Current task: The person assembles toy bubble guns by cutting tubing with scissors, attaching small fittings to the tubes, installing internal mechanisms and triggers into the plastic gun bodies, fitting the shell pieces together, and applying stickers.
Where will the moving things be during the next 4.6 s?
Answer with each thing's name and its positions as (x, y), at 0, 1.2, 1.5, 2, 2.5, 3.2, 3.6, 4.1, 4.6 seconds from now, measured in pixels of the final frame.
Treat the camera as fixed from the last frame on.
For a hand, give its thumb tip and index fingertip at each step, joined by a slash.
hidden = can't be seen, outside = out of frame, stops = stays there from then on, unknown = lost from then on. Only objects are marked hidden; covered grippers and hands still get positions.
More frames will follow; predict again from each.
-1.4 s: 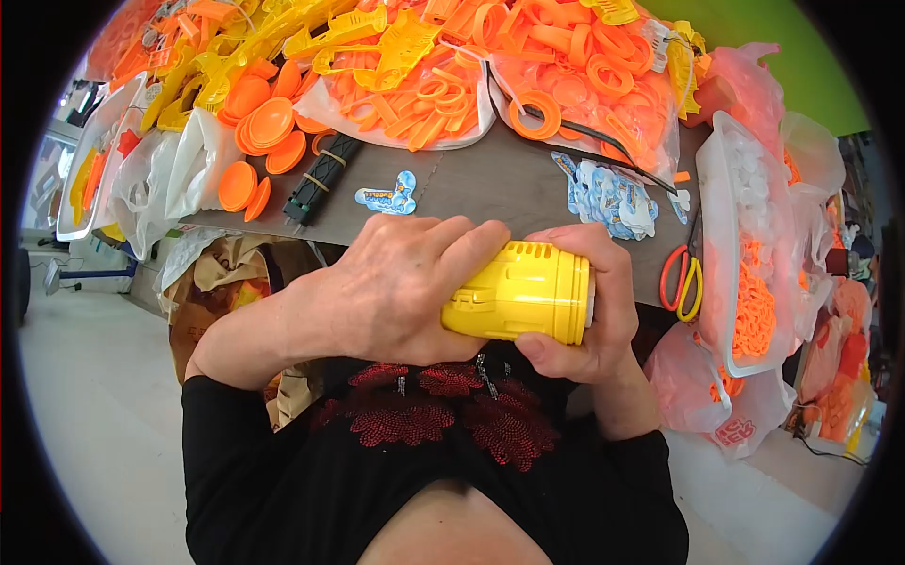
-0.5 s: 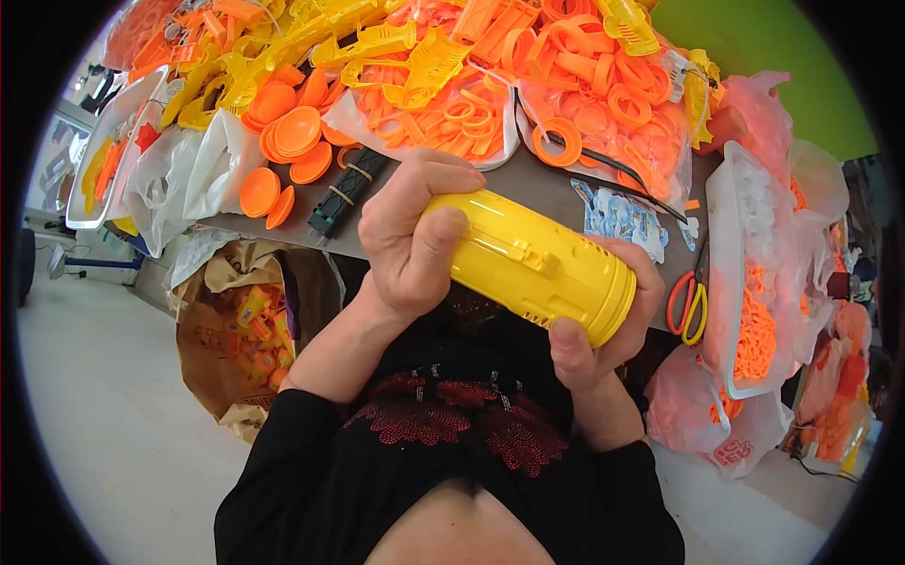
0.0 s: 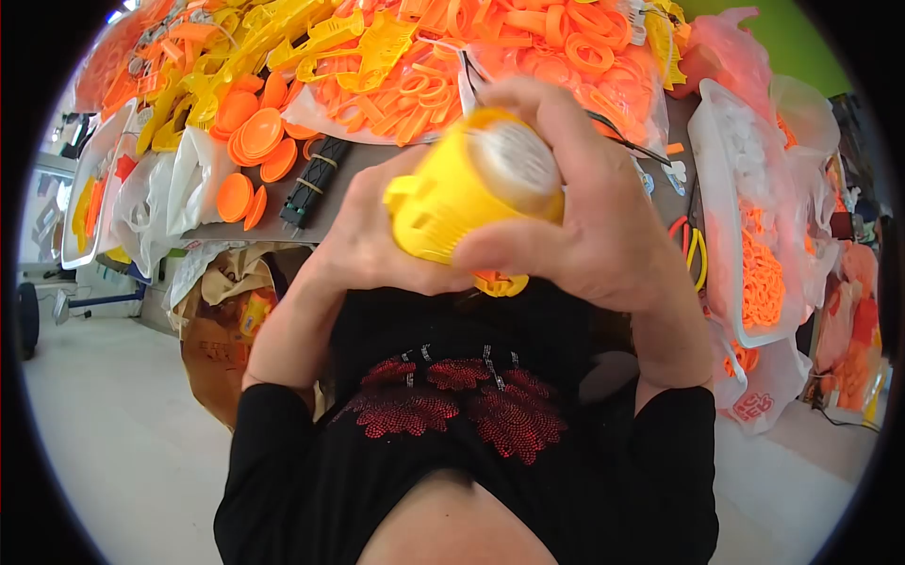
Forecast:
yellow toy bubble gun: (460, 205) (374, 205) (341, 205) (331, 260) (318, 174) (370, 229) (381, 273) (391, 280) (432, 273)
wide orange nozzle ring: (517, 97) (517, 97) (517, 97) (517, 97) (517, 97) (509, 199) (486, 185) (459, 169) (445, 200)
left hand: (471, 279)/(474, 173) (375, 253)/(383, 154) (356, 268)/(369, 158) (332, 360)/(373, 209) (324, 208)/(338, 151) (356, 243)/(382, 188) (378, 302)/(399, 227) (396, 296)/(400, 228) (459, 302)/(454, 222)
right hand: (454, 247)/(483, 104) (450, 216)/(437, 191) (503, 304)/(471, 217) (462, 361)/(467, 255) (467, 179)/(472, 155) (531, 193)/(525, 191) (459, 180)/(437, 175) (453, 200)/(469, 155) (442, 222)/(421, 177)

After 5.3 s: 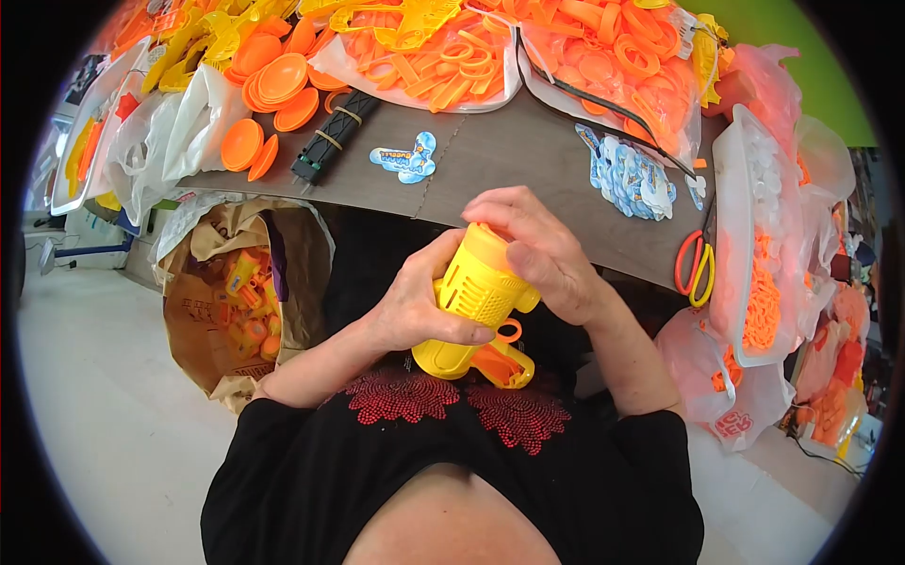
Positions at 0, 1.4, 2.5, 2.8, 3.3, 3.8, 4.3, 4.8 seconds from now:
yellow toy bubble gun: (471, 304) (471, 349) (403, 223) (384, 197) (383, 195) (366, 222) (334, 272) (323, 191)
wide orange nozzle ring: (495, 229) hidden (392, 136) (364, 111) (354, 114) (316, 147) (288, 193) (285, 113)
small orange handle end cap: hidden hidden hidden (580, 174) (528, 230) (533, 258) (498, 318) (465, 208)
left hand: (488, 338)/(493, 242) (490, 372)/(504, 299) (402, 219)/(421, 148) (382, 179)/(402, 122) (369, 185)/(398, 128) (353, 250)/(366, 121) (311, 293)/(346, 170) (304, 174)/(328, 122)
right hand: (512, 251)/(471, 221) (463, 325)/(479, 270) (590, 112)/(594, 114) (586, 173)/(588, 167) (532, 241)/(517, 207) (546, 258)/(514, 235) (516, 320)/(477, 291) (460, 56)/(461, 40)

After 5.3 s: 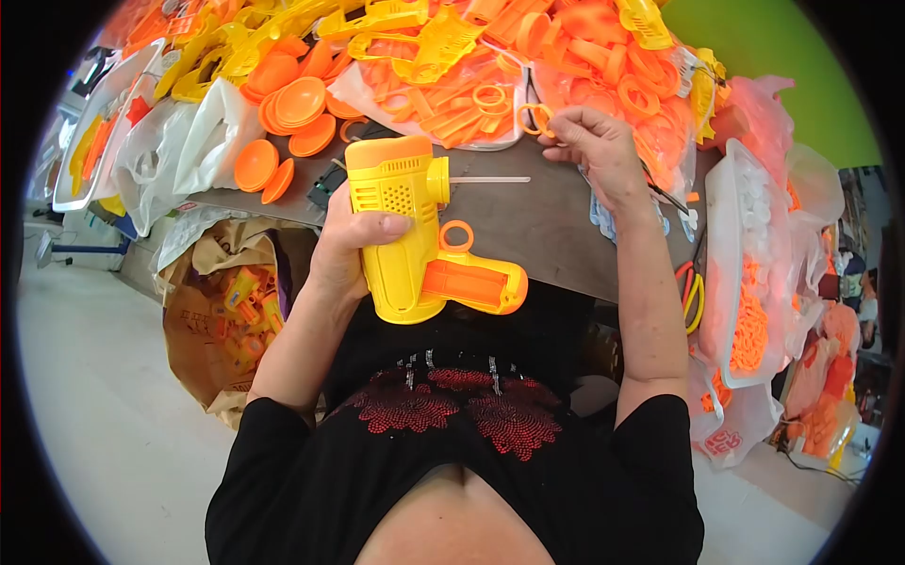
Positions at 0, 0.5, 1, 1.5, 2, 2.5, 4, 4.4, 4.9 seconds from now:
yellow toy bubble gun: (397, 233) (425, 240) (451, 258) (467, 280) (474, 340) (479, 293) (489, 247) (496, 245) (462, 313)
wide orange nozzle ring: (389, 151) (423, 158) (454, 182) (468, 223) (493, 313) (553, 260) (577, 251) (587, 249) (560, 311)
small orange handle end cap: (520, 288) (540, 299) (547, 316) hidden hidden hidden (413, 331) (412, 339) (398, 392)
thin orange ring: (536, 119) (572, 193) (533, 226) (523, 249) hidden hidden (524, 298) (529, 296) (507, 360)
thin orange ring: (532, 119) (526, 167) stops
orange domed cap: (279, 181) (279, 181) (279, 181) (279, 181) (279, 181) (279, 181) (274, 173) (379, 225) (383, 315)
left hand: (395, 223)/(422, 168) (429, 227)/(449, 175) (461, 255)/(473, 194) (488, 306)/(481, 219) (487, 394)/(499, 281) (487, 336)/(497, 260) (278, 189)/(265, 183) (333, 204)/(367, 189) (366, 273)/(397, 269)
right hand: (555, 118)/(544, 119) (593, 191)/(575, 194) (531, 244)/(534, 205) (517, 268)/(523, 227) (508, 348)/(534, 331) (515, 290)/(525, 217) (566, 251)/(558, 218) (583, 246)/(561, 215) (545, 316)/(538, 267)

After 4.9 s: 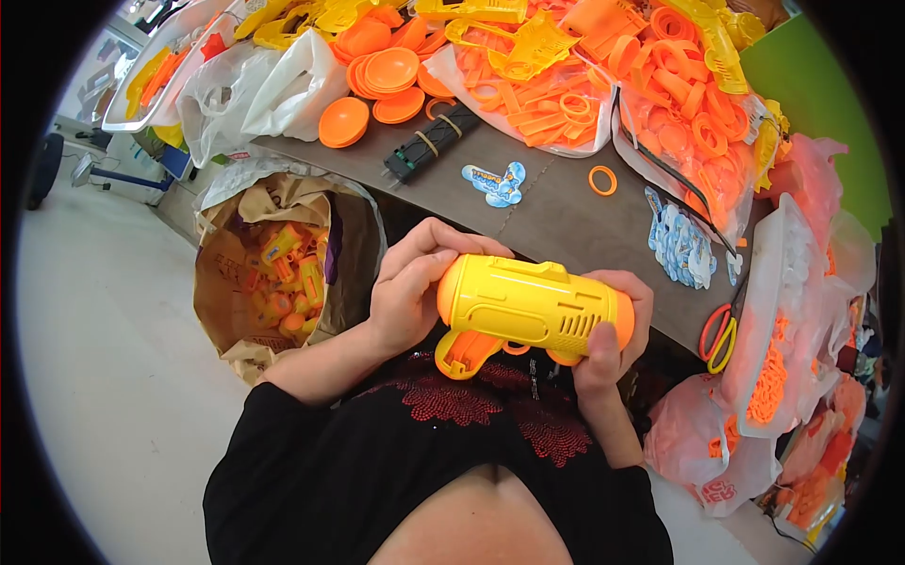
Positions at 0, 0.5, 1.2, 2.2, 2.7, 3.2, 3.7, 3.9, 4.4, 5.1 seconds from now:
yellow toy bubble gun: (530, 304) (493, 385) (553, 263) (564, 258) (559, 261) (565, 265) (595, 242) (603, 232) (603, 239) (610, 219)
wide orange nozzle ring: (622, 319) (630, 299) (637, 276) (631, 249) (622, 251) (627, 255) (660, 266) (660, 255) (661, 262) (669, 239)
small orange handle end cap: (450, 370) (459, 358) (470, 343) (514, 336) (515, 346) (517, 351) (524, 306) (535, 301) (533, 307) (553, 291)
thin orange ring: (564, 357) (573, 339) (582, 317) (595, 293) (592, 296) (592, 302) (616, 291) (623, 277) (622, 285) (636, 261)
orange domed cap: (448, 291) (419, 372) (483, 250) hidden hidden hidden hidden hidden (549, 222) (553, 207)
left hand: (443, 246)/(475, 248) (492, 288)/(525, 339) (525, 176)/(528, 183) (554, 223)/(567, 204) (550, 242)/(561, 216) (552, 300)/(562, 224) (573, 263)/(584, 197) (579, 251)/(585, 188) (578, 258)/(582, 195) (600, 245)/(625, 191)
right hand: (608, 321)/(604, 275) (536, 443)/(548, 400) (624, 271)/(621, 237) (622, 245)/(620, 218) (615, 242)/(613, 219) (624, 246)/(618, 225) (659, 251)/(663, 243) (678, 226)/(685, 221) (622, 195)/(620, 184) (725, 124)/(724, 122)

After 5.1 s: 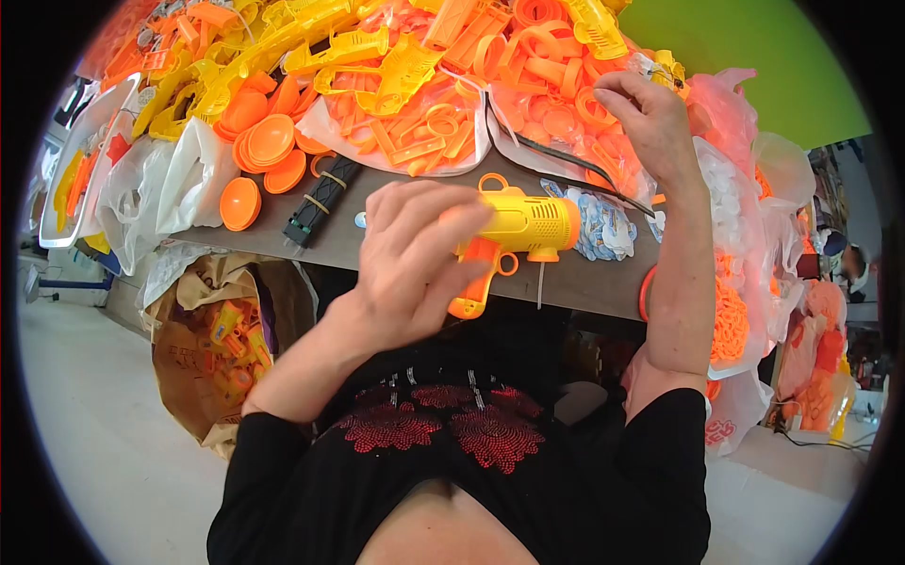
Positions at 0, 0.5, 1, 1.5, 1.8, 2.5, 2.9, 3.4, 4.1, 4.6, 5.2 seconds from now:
orange oval trim frame: hidden hidden hidden hidden hidden hidden hidden hidden hidden (589, 112) (513, 281)
left hand: (481, 265)/(484, 210) (658, 533)/(669, 519) (762, 416)/(733, 316) outside/(564, 561) outside (426, 285)/(417, 273) (452, 256)/(444, 246) (446, 249)/(439, 245) (447, 250)/(440, 245) (447, 248)/(438, 238) (490, 272)/(482, 292)
right hand: (599, 96)/(600, 92) (576, 150)/(574, 141) (580, 162)/(579, 152) (584, 167)/(581, 158) (591, 166)/(590, 158) (628, 142)/(626, 133) (590, 122)/(587, 115) (569, 106)/(577, 104) (564, 111)/(571, 98) (604, 99)/(596, 105) (535, 290)/(548, 246)

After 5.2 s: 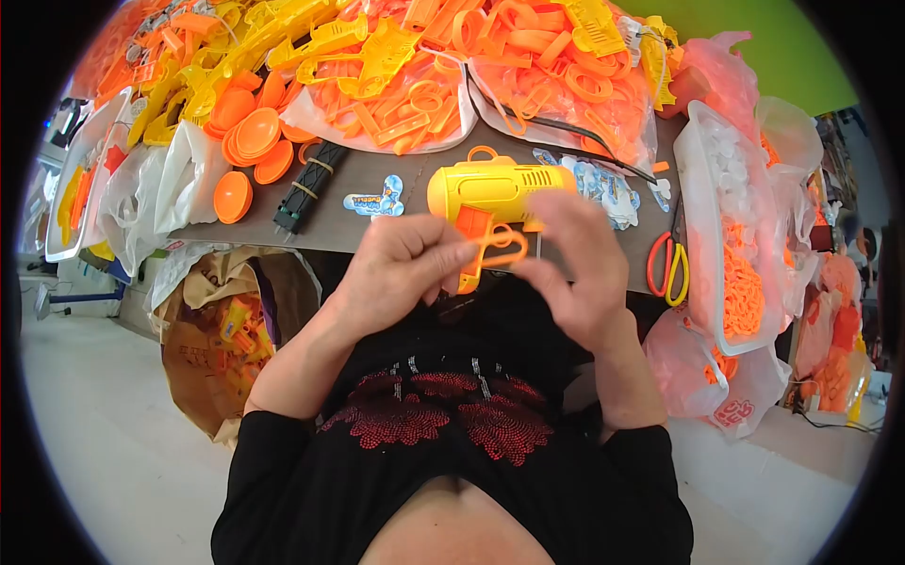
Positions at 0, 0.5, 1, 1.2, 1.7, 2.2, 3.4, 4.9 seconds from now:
yellow toy bubble gun: (498, 191) (485, 192) (478, 192) (476, 192) (489, 197) (496, 195) (496, 195) (485, 197)
orange oval trim frame: (501, 250) (489, 186) (478, 190) (474, 190) (487, 191) stops
blue logo sticker: hidden hidden (358, 200) (358, 200) (362, 199) (364, 201) (497, 258) (485, 193)
left hand: (471, 240)/(466, 263) (438, 193)/(429, 167) (464, 207)/(456, 172) (462, 187)/(454, 171) (352, 201)/(350, 179) (357, 205)/(342, 199) (483, 243)/(467, 255) (449, 230)/(474, 196)
right hand: (525, 258)/(531, 208) (508, 201)/(504, 167) (488, 198)/(485, 173) (486, 203)/(484, 175) (509, 215)/(514, 171) (481, 243)/(478, 209) (505, 281)/(515, 263) (517, 221)/(510, 179)

